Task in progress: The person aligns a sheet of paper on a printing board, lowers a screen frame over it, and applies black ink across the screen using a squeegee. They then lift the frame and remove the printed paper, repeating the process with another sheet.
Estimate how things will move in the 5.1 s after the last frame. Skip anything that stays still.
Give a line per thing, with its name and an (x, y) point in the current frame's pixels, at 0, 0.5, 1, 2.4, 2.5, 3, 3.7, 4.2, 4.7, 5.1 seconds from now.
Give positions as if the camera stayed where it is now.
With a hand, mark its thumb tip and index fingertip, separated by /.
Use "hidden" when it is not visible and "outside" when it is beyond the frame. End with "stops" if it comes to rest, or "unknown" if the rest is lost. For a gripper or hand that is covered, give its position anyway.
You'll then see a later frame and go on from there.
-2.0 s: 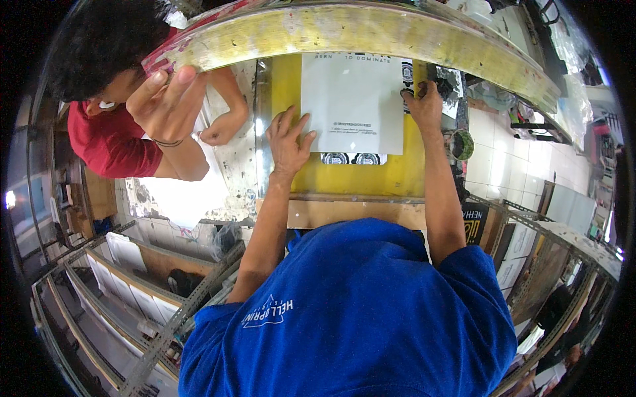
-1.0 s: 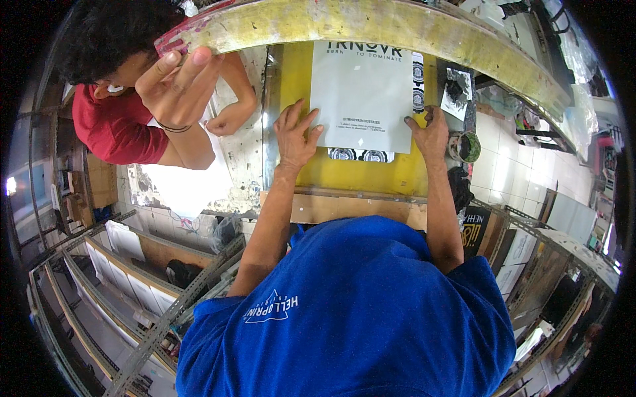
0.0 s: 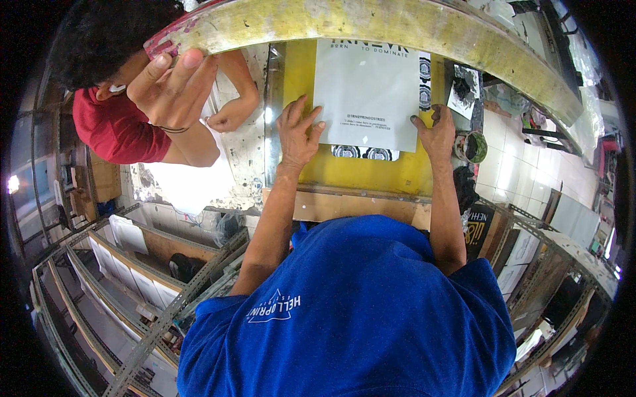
left hand: (324, 124)/(319, 109) (328, 154)/(318, 147) (337, 154)/(330, 154) stops
right hand: (416, 118)/(434, 108) (409, 156)/(415, 153) (398, 157)/(403, 157) stops

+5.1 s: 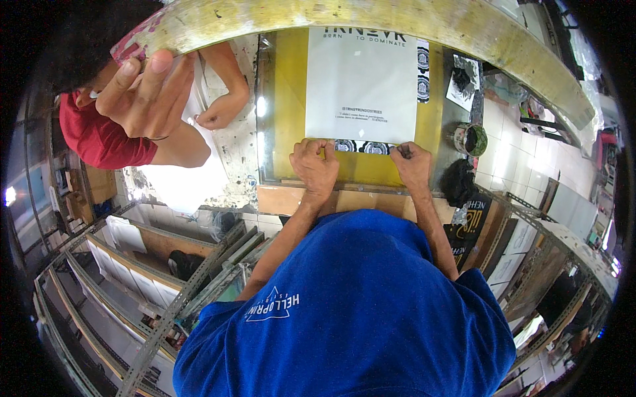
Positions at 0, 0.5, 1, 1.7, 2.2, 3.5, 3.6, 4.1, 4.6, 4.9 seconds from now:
white sheet printed with TRNOVR: (362, 79) (362, 79) (362, 79) (362, 79) (362, 79) (358, 56) (357, 55) (357, 64) stops
left hand: (331, 143)/(326, 147) (330, 143)/(326, 147) (330, 143)/(326, 148) (330, 143)/(326, 148) (331, 143)/(326, 147) (315, 109)/(312, 88) (314, 109)/(309, 87) (342, 149)/(313, 144) (343, 144)/(312, 139) (331, 137)/(307, 124)
right hand: (393, 149)/(396, 152) (393, 148)/(397, 150) (393, 148)/(397, 150) (393, 147)/(396, 149) (393, 148)/(398, 150) (401, 108)/(405, 89) (400, 107)/(405, 87) (389, 151)/(408, 141) (372, 144)/(403, 127) (395, 136)/(413, 116)

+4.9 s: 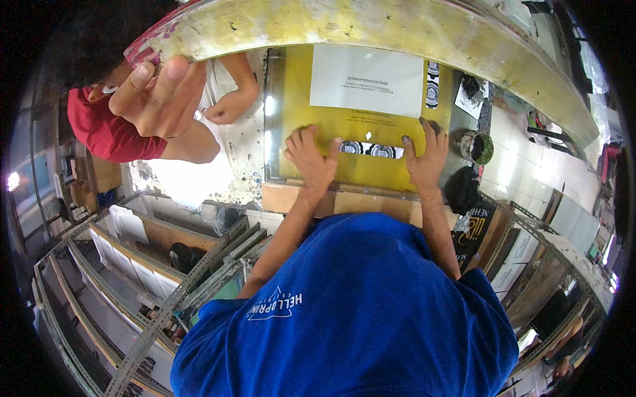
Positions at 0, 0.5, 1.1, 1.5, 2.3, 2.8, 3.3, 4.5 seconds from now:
white sheet printed with TRNOVR: (368, 67) (368, 70) (359, 70) (364, 67) (369, 86) stops
left hand: (339, 138)/(315, 124) (323, 122)/(316, 109) (318, 110)/(306, 105) (320, 105)/(299, 90) (322, 132)/(313, 117) (323, 133)/(317, 119) (323, 133)/(319, 119) (318, 119)/(310, 117)
right hand: (402, 140)/(421, 121) (409, 140)/(415, 123) (402, 140)/(408, 123) (412, 132)/(416, 115) (416, 153)/(418, 141) (417, 152)/(420, 141) (419, 151)/(422, 142) (425, 141)/(437, 125)

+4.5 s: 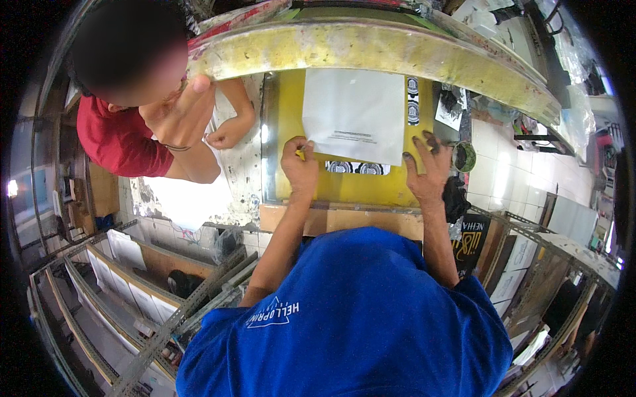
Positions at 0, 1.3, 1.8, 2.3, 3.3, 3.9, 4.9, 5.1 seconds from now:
white sheet printed with TRNOVR: (355, 109) (269, 149) (216, 160) (209, 173) stops
paint-stained screen printing frame: (363, 35) (350, 39) (355, 51) (369, 84) (352, 96) (355, 95) (358, 93) (354, 95)
small black inky rag: (449, 100) (449, 100) hidden hidden (466, 83) (410, 71) (405, 67) (357, 72)
left hand: (311, 143)/(304, 141) (203, 170)/(196, 160) (148, 189)/(131, 194) (274, 152)/(240, 130) (299, 179)/(262, 164) (307, 181)/(276, 168) (301, 182)/(276, 166) (299, 182)/(271, 167)
right hand: (410, 156)/(419, 138) (476, 89)/(522, 78) (467, 101)/(506, 87) (457, 177)/(485, 153) (462, 92)/(467, 82) (385, 81)/(396, 63) (381, 65)/(403, 59) (343, 75)/(352, 71)

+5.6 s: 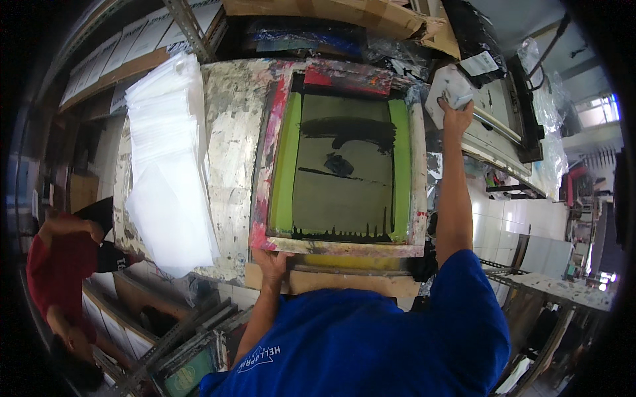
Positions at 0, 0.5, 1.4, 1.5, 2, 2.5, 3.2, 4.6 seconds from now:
small black inky rag: (339, 165) (339, 165) (339, 165) (339, 165) (383, 136) (366, 135) (345, 176) (335, 125)
translucent plastic solvent bottle: (447, 94) (403, 141) (447, 104) stops
left hand: (291, 246)/(262, 227) (293, 245)/(259, 226) (296, 249)/(257, 227) (294, 247)/(258, 228) (297, 247)/(261, 223) (300, 243)/(258, 224) (297, 238)/(257, 219) (304, 240)/(263, 219)
right hand: (439, 99)/(460, 93) (409, 150)/(390, 130) (429, 122)/(448, 114) (398, 146)/(410, 126) (362, 135)/(379, 120) (346, 138)/(360, 126) (321, 186)/(334, 163) (313, 137)/(320, 117)

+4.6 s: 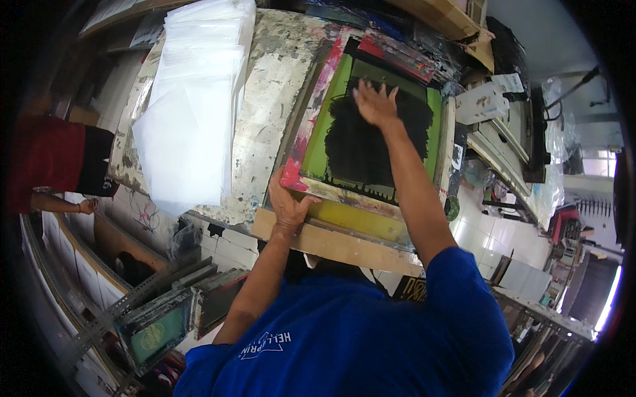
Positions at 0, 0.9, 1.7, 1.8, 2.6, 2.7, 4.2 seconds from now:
small black inky rag: (373, 93) (428, 124) (387, 98) (427, 119) (419, 181) (429, 137) (462, 145)
left hand: (320, 197)/(282, 168) (318, 201)/(284, 172) (315, 198)/(282, 172) (317, 198)/(284, 171) (322, 200)/(285, 169) (322, 200)/(287, 170) (298, 190)/(269, 169)
right hand: (350, 99)/(358, 84) (408, 114)/(419, 110) (369, 99)/(380, 90) (404, 115)/(416, 110) (401, 184)/(409, 167) (412, 135)/(423, 125) (452, 152)/(454, 143)

